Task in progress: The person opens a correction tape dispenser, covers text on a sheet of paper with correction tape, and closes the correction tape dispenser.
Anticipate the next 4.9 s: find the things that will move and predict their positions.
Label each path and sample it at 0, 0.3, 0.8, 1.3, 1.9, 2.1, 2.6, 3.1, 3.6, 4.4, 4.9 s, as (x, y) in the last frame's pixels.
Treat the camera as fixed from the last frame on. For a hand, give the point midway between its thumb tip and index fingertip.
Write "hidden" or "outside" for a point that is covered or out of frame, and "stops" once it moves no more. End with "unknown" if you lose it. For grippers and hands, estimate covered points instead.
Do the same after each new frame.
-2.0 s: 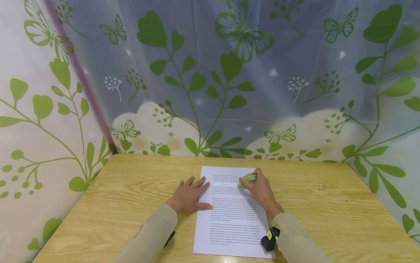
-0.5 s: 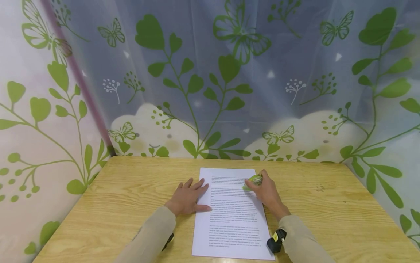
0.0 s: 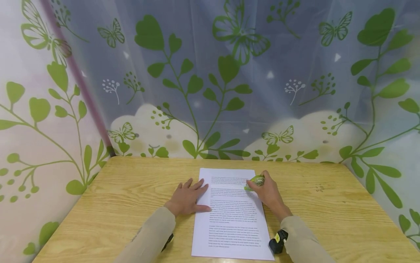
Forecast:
green correction tape dispenser: (256, 181) (257, 181) (260, 181) (262, 181) (269, 181) (270, 181) (233, 181) (223, 182) stops
right hand: (251, 179) (252, 179) (254, 178) (256, 178) (264, 173) (267, 173) (230, 174) (220, 176) stops

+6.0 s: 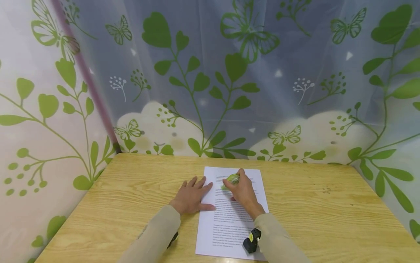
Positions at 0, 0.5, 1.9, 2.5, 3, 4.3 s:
green correction tape dispenser: (232, 180) (234, 181) (238, 181) (240, 181) (243, 181) (246, 182)
right hand: (228, 177) (230, 177) (234, 177) (236, 178) (238, 179) (241, 179)

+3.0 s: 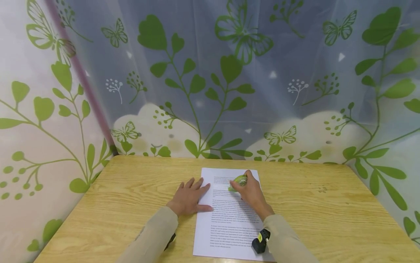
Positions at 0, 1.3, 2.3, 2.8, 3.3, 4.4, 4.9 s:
green correction tape dispenser: (240, 182) (243, 182) (246, 182) (247, 183) stops
right hand: (235, 179) (238, 179) (241, 180) (242, 180) (243, 180) stops

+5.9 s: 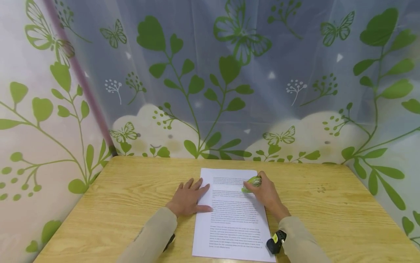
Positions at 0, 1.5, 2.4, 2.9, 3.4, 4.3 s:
green correction tape dispenser: (253, 183) (262, 184) (267, 184) (269, 185) (273, 181) (246, 183)
right hand: (248, 180) (255, 181) (261, 181) (264, 180) (272, 174) (246, 177)

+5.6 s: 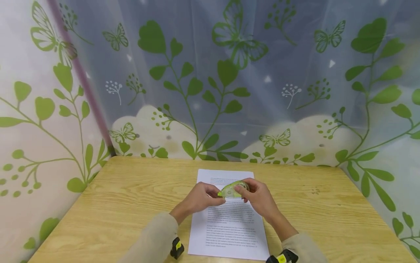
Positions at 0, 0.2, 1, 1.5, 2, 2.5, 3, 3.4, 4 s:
green correction tape dispenser: (234, 190) (234, 191) (235, 193) (235, 192) (234, 191) (236, 190) (260, 182) (274, 187) (276, 197)
left hand: (224, 197) (222, 198) (222, 197) (221, 194) (221, 193) (220, 187) (211, 179) (201, 181) (200, 185)
right hand: (234, 184) (234, 185) (236, 187) (236, 185) (233, 188) (235, 187) (256, 180) (269, 183) (272, 195)

